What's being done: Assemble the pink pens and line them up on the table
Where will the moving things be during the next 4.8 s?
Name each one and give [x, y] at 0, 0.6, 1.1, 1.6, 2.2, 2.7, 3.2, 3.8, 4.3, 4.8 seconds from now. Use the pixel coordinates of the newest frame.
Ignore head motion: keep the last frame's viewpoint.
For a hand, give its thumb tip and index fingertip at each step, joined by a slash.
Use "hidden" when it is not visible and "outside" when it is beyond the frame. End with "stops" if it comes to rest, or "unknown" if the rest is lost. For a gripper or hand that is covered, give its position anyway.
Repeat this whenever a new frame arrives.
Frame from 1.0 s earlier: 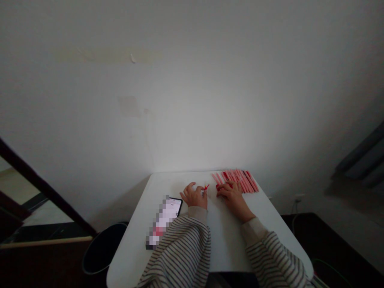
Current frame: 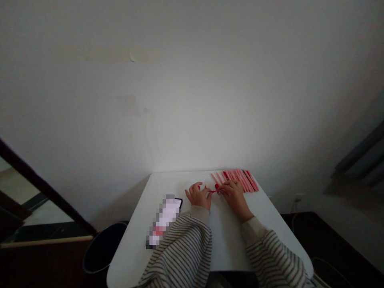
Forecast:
red pen grip sleeve: hidden hidden hidden [199, 189] [199, 189] [199, 189] [210, 189] [213, 191] stops
left hand: [210, 194]/[211, 191] [212, 195]/[211, 193] [211, 195]/[210, 193] [206, 192]/[206, 191] [201, 192]/[199, 189] [198, 193]/[196, 194] [205, 192]/[205, 190] [207, 193]/[208, 193] [200, 192]/[199, 192] [196, 193]/[194, 192]

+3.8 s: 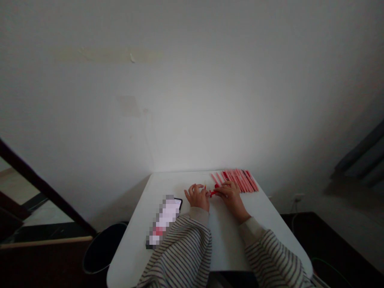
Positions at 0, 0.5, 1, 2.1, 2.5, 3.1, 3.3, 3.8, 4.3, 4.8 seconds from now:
red pen grip sleeve: [213, 192] [214, 192] [214, 193] [201, 192] stops
left hand: [207, 194]/[208, 194] [200, 193]/[199, 192] [196, 193]/[193, 192] [195, 192]/[193, 191] [194, 192]/[193, 191] [194, 197]/[192, 191] [194, 198]/[192, 191] [195, 198]/[192, 191] [197, 197]/[196, 188] [210, 196]/[210, 193]
right hand: [216, 192]/[214, 190] [218, 192]/[214, 188] [218, 192]/[215, 190] [204, 188]/[199, 191] [208, 186]/[202, 185] [227, 188]/[224, 186] [227, 188]/[224, 186] [218, 192]/[214, 189] [217, 194]/[215, 194] [219, 188]/[218, 188]

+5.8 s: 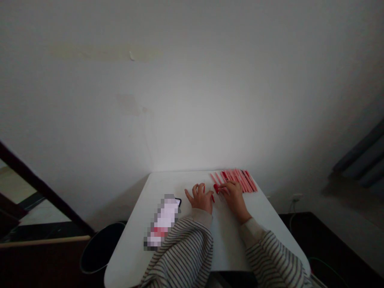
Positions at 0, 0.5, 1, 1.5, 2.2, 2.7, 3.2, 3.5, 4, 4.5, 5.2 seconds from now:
left hand: [211, 195]/[213, 194] [212, 197]/[213, 196] [211, 196]/[211, 194] [211, 196]/[212, 194] [212, 196]/[213, 194] [211, 195]/[210, 193] [208, 194]/[207, 192] [206, 193]/[206, 192] [207, 193]/[207, 192] [210, 194]/[209, 194] [208, 194]/[205, 191]
right hand: [221, 187]/[220, 187] [221, 189]/[220, 189] [219, 191]/[218, 189] [219, 191]/[217, 190] [217, 192]/[216, 192] [221, 191]/[215, 188] [218, 194]/[214, 194] [219, 190]/[215, 188] [221, 189]/[218, 187] [218, 192]/[215, 190] [220, 189]/[218, 187]

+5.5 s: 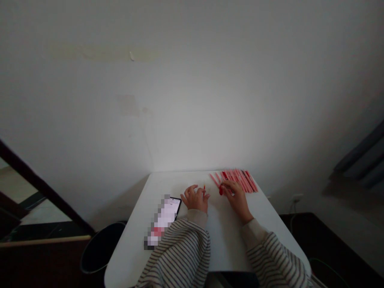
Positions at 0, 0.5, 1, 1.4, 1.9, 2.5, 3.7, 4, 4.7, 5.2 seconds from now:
right hand: [223, 187]/[221, 185] [220, 190]/[219, 189] [221, 188]/[221, 185] [218, 194]/[218, 191] stops

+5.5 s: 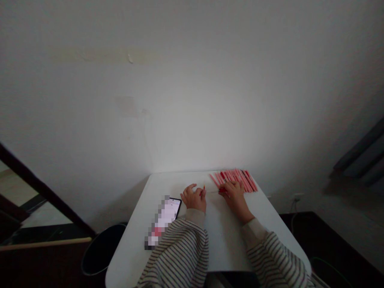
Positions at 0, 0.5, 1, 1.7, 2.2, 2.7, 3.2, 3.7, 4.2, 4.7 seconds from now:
clear pen barrel with red clip: [221, 190] [221, 190] [221, 189] [221, 190] [225, 187] [225, 186] [227, 185] stops
left hand: [203, 191]/[203, 192] [203, 190]/[202, 191] [204, 191]/[204, 191] [204, 191]/[204, 193] [203, 197]/[202, 194] [203, 197]/[202, 197] [197, 192]/[198, 194] [191, 192]/[193, 192] stops
right hand: [220, 191]/[219, 189] [219, 191]/[218, 184] [219, 190]/[219, 186] [219, 191]/[219, 190] [225, 187]/[224, 185] [225, 187]/[224, 185] [228, 186]/[226, 183] [232, 186]/[230, 182] stops

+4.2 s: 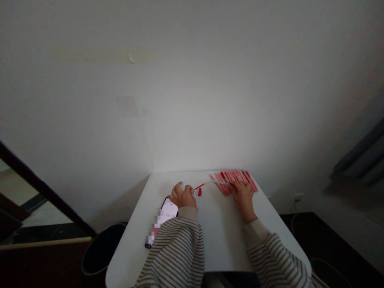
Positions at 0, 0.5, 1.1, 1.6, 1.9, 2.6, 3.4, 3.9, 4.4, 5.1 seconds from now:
clear pen barrel with red clip: [228, 183] [228, 184] [225, 187] stops
red ink refill: [200, 186] [200, 187] [205, 191] [209, 193] [209, 191] [213, 186] [213, 186] [213, 186] [213, 190] [211, 190]
left hand: [189, 191]/[192, 191] [190, 191]/[193, 191] [195, 192]/[198, 192] [200, 193]/[200, 193] [201, 192]/[201, 192] [200, 196]/[201, 193] [201, 195]/[201, 192] [200, 192]/[200, 192] stops
right hand: [231, 186]/[229, 183] [231, 187]/[229, 183] [227, 188]/[224, 185] [220, 191]/[219, 189] [220, 190]/[219, 189] [225, 188]/[224, 186] stops

